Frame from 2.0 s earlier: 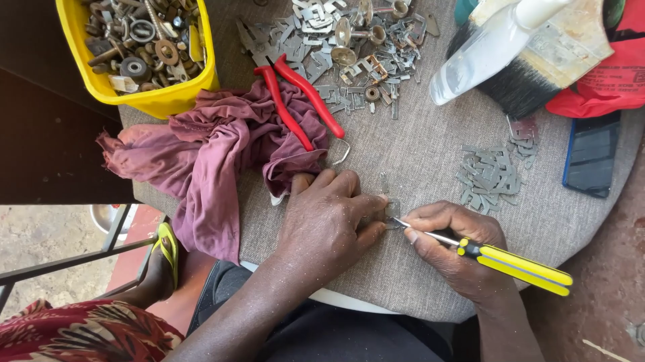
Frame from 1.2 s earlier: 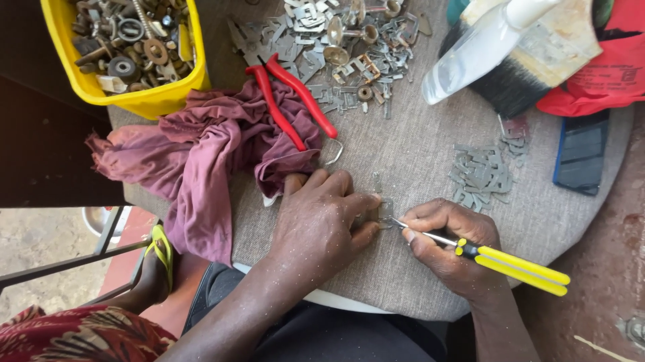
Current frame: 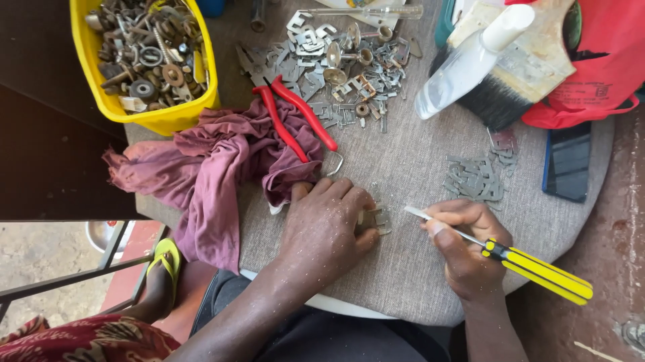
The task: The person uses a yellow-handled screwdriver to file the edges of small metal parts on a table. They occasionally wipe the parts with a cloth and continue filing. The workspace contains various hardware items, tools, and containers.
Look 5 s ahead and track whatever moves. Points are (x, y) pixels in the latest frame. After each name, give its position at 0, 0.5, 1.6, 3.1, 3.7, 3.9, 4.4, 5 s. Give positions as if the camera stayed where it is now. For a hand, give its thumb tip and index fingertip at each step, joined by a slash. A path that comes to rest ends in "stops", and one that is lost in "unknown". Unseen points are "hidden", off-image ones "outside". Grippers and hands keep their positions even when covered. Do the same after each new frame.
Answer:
yellow-handled screwdriver: (506, 256) (500, 289) (473, 297) (466, 282) (490, 291) (484, 285) (482, 280) (483, 276)
E-shaped metal plate: (380, 221) (385, 229) (382, 224) (389, 225) (389, 235) (392, 234) (392, 225) (393, 223)
left hand: (371, 230)/(366, 209) (368, 227)/(368, 237) (390, 232)/(375, 231) (380, 237)/(389, 223) (380, 236)/(390, 233) (382, 239)/(390, 239) stops
right hand: (434, 226)/(439, 223) (437, 239)/(446, 237) (412, 251)/(418, 250) (411, 237)/(416, 237) (425, 248)/(432, 247) (420, 245)/(423, 242) stops

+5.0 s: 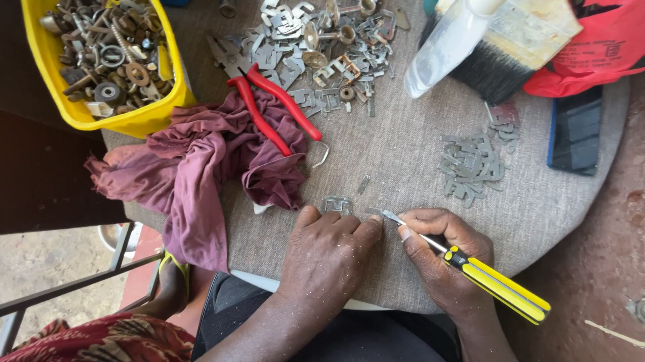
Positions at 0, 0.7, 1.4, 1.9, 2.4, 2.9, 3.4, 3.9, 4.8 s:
yellow-handled screwdriver: (470, 265) (468, 238) (474, 230) (489, 247) (480, 246) (475, 240) (479, 246) (470, 250) (537, 275)
E-shaped metal plate: (375, 215) (378, 216) (380, 216) (381, 217) (376, 219) (374, 219) (375, 221) (378, 225) (386, 234)
right hand: (402, 231)/(405, 230) (397, 221)/(398, 215) (399, 219)/(399, 215) (411, 229)/(413, 226) (404, 231)/(405, 228) (402, 227)/(403, 223) (404, 232)/(405, 230) (396, 233)/(397, 229) (457, 235)/(464, 234)

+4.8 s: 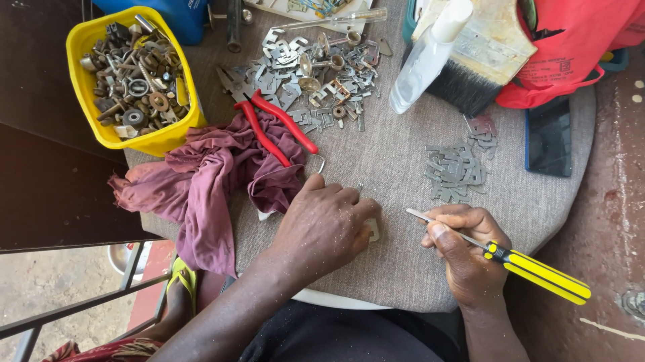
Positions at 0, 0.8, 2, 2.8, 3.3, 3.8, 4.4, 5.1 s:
yellow-handled screwdriver: (506, 258) (457, 257) (444, 240) (458, 244) (462, 243) (477, 240) (464, 235) (471, 197)
E-shaped metal plate: (372, 229) (365, 210) (365, 207) (364, 206) (367, 206) (364, 215) (367, 222) (360, 235)
left hand: (362, 225)/(365, 218) (359, 216)/(356, 220) (353, 221)/(354, 224) (350, 218)/(354, 222) (351, 218)/(351, 223) (353, 214)/(348, 214) (352, 218)/(350, 224) (347, 237)/(341, 241)
right hand: (435, 228)/(441, 226) (396, 226)/(397, 225) (386, 214)/(384, 209) (393, 218)/(394, 214) (397, 216)/(400, 215) (405, 225)/(408, 221) (395, 226)/(396, 221) (410, 217)/(415, 233)

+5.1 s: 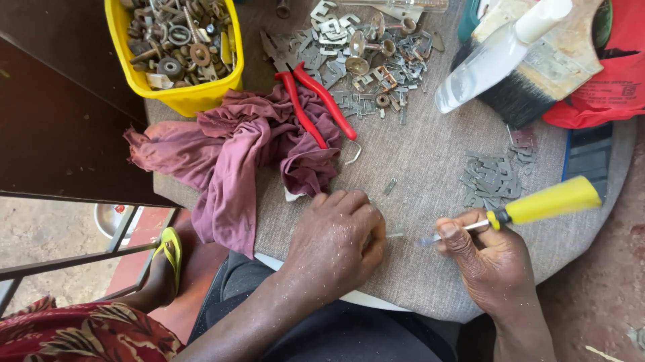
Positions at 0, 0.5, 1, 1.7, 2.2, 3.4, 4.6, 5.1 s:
yellow-handled screwdriver: (512, 214) (437, 202) (500, 195) (490, 189) (540, 272) (538, 273) (535, 239) outside
E-shaped metal plate: (393, 235) (378, 234) (391, 223) (407, 172) stops
small flat metal strip: (390, 186) (390, 186) (390, 186) (390, 186) (390, 186) (415, 184) (423, 204) (425, 191)
left hand: (377, 235)/(372, 239) (369, 236)/(374, 231) (381, 224)/(372, 229) (391, 177)/(398, 172) (398, 211)/(389, 212) (402, 208)/(401, 209) (409, 219)/(408, 228) (414, 220)/(421, 208)
right hand: (443, 225)/(442, 242) (423, 226)/(457, 260) (463, 231)/(453, 228) (452, 220)/(446, 221) (458, 232)/(479, 231) (466, 228)/(473, 212) (451, 203)/(458, 192) (557, 138)/(583, 124)

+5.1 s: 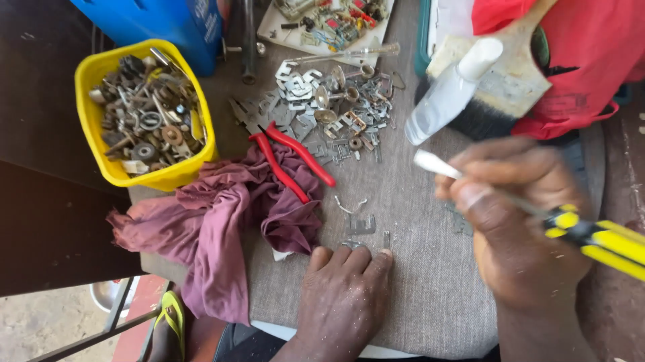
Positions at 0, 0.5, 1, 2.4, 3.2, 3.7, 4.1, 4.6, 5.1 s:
yellow-handled screwdriver: (579, 231) (487, 290) (476, 292) (456, 307) (458, 304) (456, 300) (458, 303) (458, 299) (493, 311)
small flat metal strip: (387, 239) (389, 232) (390, 238) (392, 251) (392, 251) (391, 250) (392, 251) (387, 245) (391, 242)
left hand: (382, 269)/(387, 257) (390, 265)/(386, 247) (395, 268)/(383, 243) (388, 266)/(385, 259) (390, 270)/(388, 258) (388, 275)/(387, 257) (391, 275)/(388, 257) (382, 264)/(381, 249) (386, 266)/(382, 276)
right hand: (464, 192)/(481, 178) (418, 252)/(422, 243) (409, 251)/(420, 257) (403, 260)/(413, 270) (403, 261)/(415, 271) (400, 257)/(412, 265) (401, 260)/(414, 270) (401, 254)/(414, 265) (426, 261)/(443, 270)

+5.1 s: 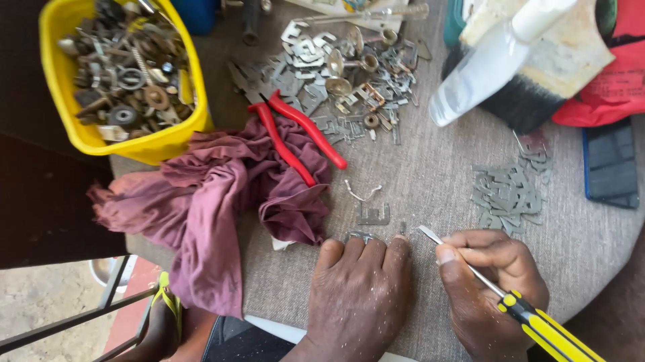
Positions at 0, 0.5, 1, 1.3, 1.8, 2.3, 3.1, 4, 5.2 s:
yellow-handled screwdriver: (524, 314) outside (490, 212) (562, 264) (496, 341) (475, 343) (464, 333) (475, 342) (472, 322)
small metal frame bracket: (361, 236) (367, 252) (372, 267) (378, 265) (378, 265) (375, 253) (376, 250) (377, 253) (372, 249)
left hand: (399, 255)/(393, 266) (401, 258)/(388, 269) (366, 257)/(356, 255) (370, 256)/(352, 256) (370, 254)/(357, 267) (371, 252)/(358, 266) (370, 252)/(359, 265) (373, 258)/(361, 267) (369, 255)/(358, 264)
right hand: (444, 251)/(465, 262) (555, 206)/(556, 214) (459, 244)/(490, 284) (473, 272)/(480, 272) (417, 288)/(428, 291) (407, 283)/(420, 297) (403, 272)/(412, 283) (408, 279)/(421, 290) (401, 273)/(412, 279)

